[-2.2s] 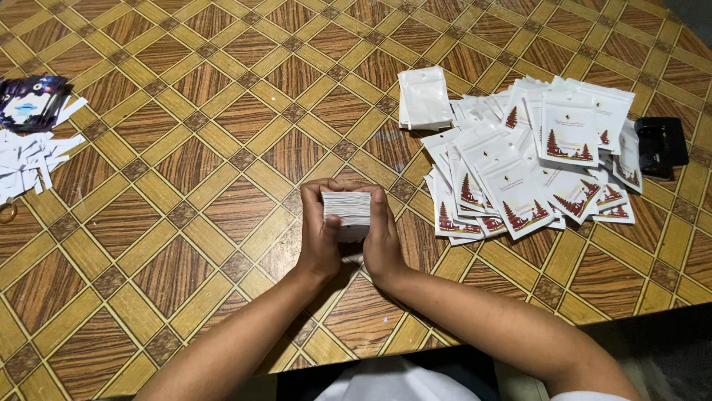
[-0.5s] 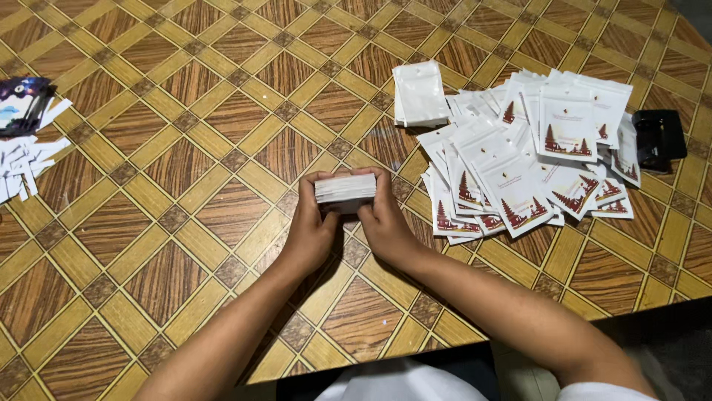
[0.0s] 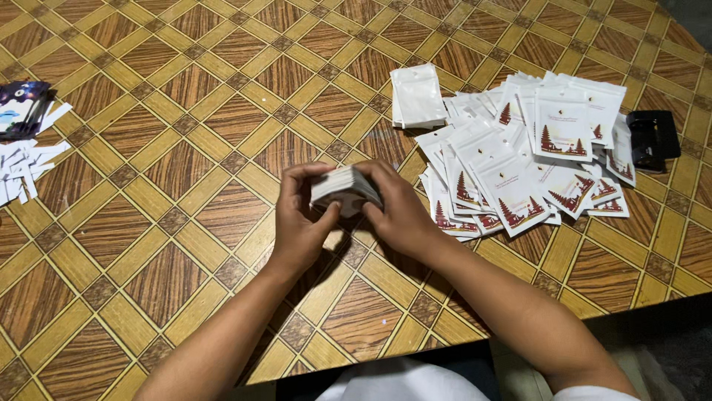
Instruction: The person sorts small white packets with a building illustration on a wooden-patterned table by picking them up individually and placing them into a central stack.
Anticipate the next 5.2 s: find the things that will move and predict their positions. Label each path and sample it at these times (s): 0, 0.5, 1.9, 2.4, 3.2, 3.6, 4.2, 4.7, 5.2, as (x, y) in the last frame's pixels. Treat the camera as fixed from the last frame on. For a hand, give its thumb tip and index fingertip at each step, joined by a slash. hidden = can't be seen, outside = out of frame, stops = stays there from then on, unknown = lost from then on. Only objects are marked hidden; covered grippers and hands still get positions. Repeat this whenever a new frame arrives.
stack of illustrated cards: (345, 190) (351, 192) (352, 164) (349, 113) (377, 90) (378, 90) (394, 63) (394, 57) (389, 60)
stack of plain white pouches: (417, 96) (417, 96) (417, 96) (417, 88) (418, 80) (415, 86) (435, 54) (435, 40) (432, 53)
left hand: (337, 204)/(322, 172) (337, 219)/(337, 193) (334, 179)/(305, 147) (338, 125)/(322, 112) (362, 102)/(356, 80) (365, 105)/(350, 87) (382, 79)/(367, 75) (392, 109)/(360, 62) (397, 98)/(363, 74)
right hand: (367, 206)/(351, 172) (356, 215)/(357, 175) (357, 176)/(364, 140) (404, 118)/(411, 74) (402, 80)/(425, 62) (413, 118)/(414, 85) (420, 95)/(429, 53) (404, 106)/(387, 46) (404, 97)/(393, 59)

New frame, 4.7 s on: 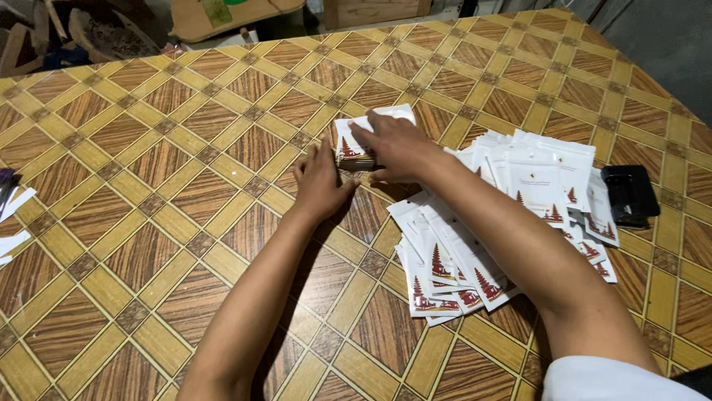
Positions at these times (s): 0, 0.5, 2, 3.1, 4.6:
stack of illustrated cards: (355, 143) (353, 139) (340, 194) stops
stack of plain white pouches: (394, 128) (395, 133) (385, 181) stops
stack of illustrated white packets: hidden hidden (430, 230) (281, 284) (325, 286)
left hand: (362, 183)/(327, 138) (368, 169)/(333, 145) (336, 287)/(324, 238) (273, 282)/(268, 271) (317, 303)/(326, 269)
right hand: (373, 181)/(351, 125) (374, 168)/(361, 131) (416, 255)/(448, 197) (356, 294)/(392, 258) (341, 305)/(327, 273)

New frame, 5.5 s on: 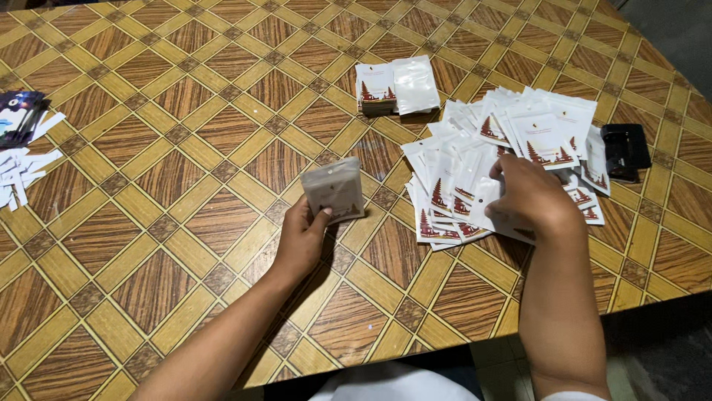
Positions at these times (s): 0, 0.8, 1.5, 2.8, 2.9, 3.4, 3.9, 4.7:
stack of illustrated white packets: (334, 192) (350, 201) (353, 200) (340, 195) (341, 196) (349, 204) (354, 208) (342, 203)
white packet with red temple print: (503, 212) (360, 210) hidden hidden hidden hidden hidden hidden
white packet with red temple print: hidden (496, 181) (496, 181) (493, 186) (492, 196) (403, 192) (360, 211) hidden
white packet with red temple print: hidden hidden hidden hidden hidden (488, 176) (488, 176) (473, 178)
left hand: (326, 213)/(336, 192) (346, 229)/(355, 204) (346, 219)/(341, 189) (336, 217)/(334, 188) (335, 218)/(333, 190) (348, 216)/(347, 193) (355, 214)/(359, 192) (351, 213)/(347, 196)
right hand: (493, 209)/(493, 179) (375, 199)/(380, 186) (369, 206)/(359, 190) (470, 195)/(481, 158) (471, 194)/(483, 156) (399, 170)/(401, 167) (357, 186)/(371, 179) (438, 184)/(469, 166)

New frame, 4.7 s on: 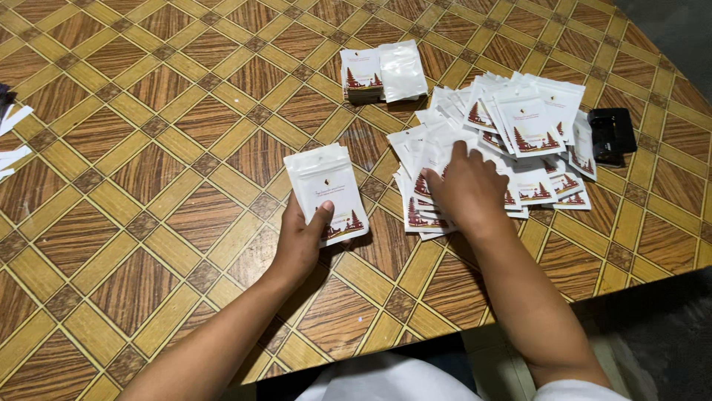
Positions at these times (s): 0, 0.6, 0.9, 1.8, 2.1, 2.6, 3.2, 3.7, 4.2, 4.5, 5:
stack of illustrated white packets: (328, 195) (328, 195) (329, 196) (331, 193) (343, 201) (333, 192) stops
white packet with red temple print: (530, 124) (525, 118) (490, 132) (479, 140) (368, 196) (335, 194) hidden hidden hidden hidden hidden
white packet with red temple print: (462, 167) (448, 167) (448, 167) (448, 167) (434, 166) (412, 164) (406, 164) (349, 185) (336, 196) hidden hidden
white packet with red temple print: hidden hidden hidden hidden (476, 144) (476, 144) (476, 144) (476, 144) (470, 149) (469, 150) (436, 124)
left hand: (337, 205)/(333, 188) (329, 202)/(322, 182) (325, 200)/(321, 189) (332, 200)/(325, 180) (342, 197)/(348, 190) (332, 198)/(327, 192) (328, 199)/(324, 190) (324, 195)/(332, 177) (332, 203)/(326, 183) stops
right hand: (426, 174)/(458, 155) (495, 113)/(528, 92) (466, 139)/(507, 108) (496, 99)/(516, 105) (367, 162)/(388, 181) (392, 163)/(421, 126) (421, 144)/(425, 139) (363, 172)/(370, 171) (423, 158)/(448, 112) (449, 165)/(493, 115) (422, 160)/(469, 96)

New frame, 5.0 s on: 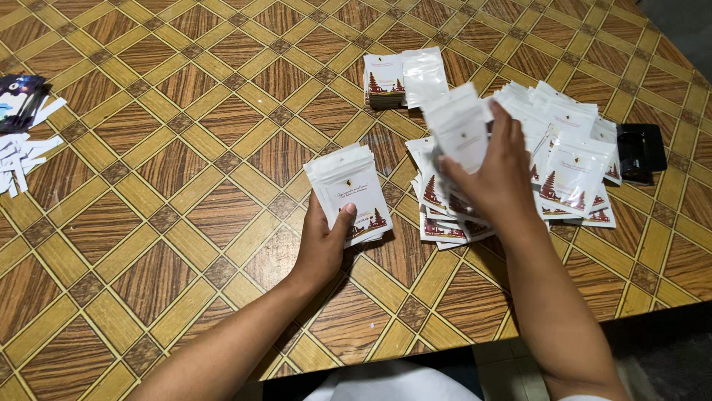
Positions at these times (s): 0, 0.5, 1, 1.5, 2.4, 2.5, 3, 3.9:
stack of illustrated white packets: (349, 197) (344, 192) (347, 197) (346, 197) (333, 182) (333, 179) (351, 180) (353, 189)
white packet with red temple print: (462, 134) (360, 195) (358, 211) hidden hidden hidden hidden hidden
small bunch of illustrated white packets: hidden (506, 153) (505, 150) (514, 120) (410, 147) (368, 179) hidden hidden
left hand: (350, 206)/(343, 185) (337, 198)/(337, 173) (345, 207)/(335, 182) (344, 207)/(335, 182) (337, 203)/(328, 186) (333, 203)/(327, 185) (350, 209)/(335, 177) (355, 223)/(337, 184)
right hand: (444, 168)/(496, 106) (352, 225)/(377, 162) (455, 153)/(494, 112) (490, 136)/(549, 83) (413, 154)/(417, 143) (377, 184)/(384, 173) (358, 214)/(361, 180) (359, 228)/(355, 188)

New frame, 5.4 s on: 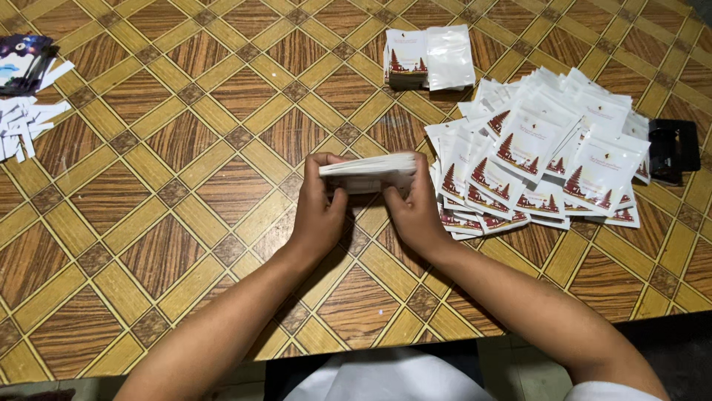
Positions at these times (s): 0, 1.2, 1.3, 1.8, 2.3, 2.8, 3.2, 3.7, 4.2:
stack of illustrated white packets: (368, 174) (371, 181) (372, 179) (357, 174) (357, 183) (368, 122) (376, 122) (382, 118) (389, 114)
left hand: (340, 190)/(338, 163) (355, 199)/(349, 161) (355, 198)/(350, 166) (346, 175)/(304, 134) (349, 187)/(345, 156) (339, 186)/(321, 138) (370, 170)/(356, 127) (377, 166)/(351, 120) (384, 160)/(361, 120)
right hand: (385, 194)/(390, 161) (374, 195)/(369, 192) (380, 194)/(386, 154) (388, 189)/(392, 169) (384, 197)/(374, 172) (383, 136)/(400, 98) (385, 137)/(406, 131) (390, 133)/(415, 106) (397, 133)/(418, 114)

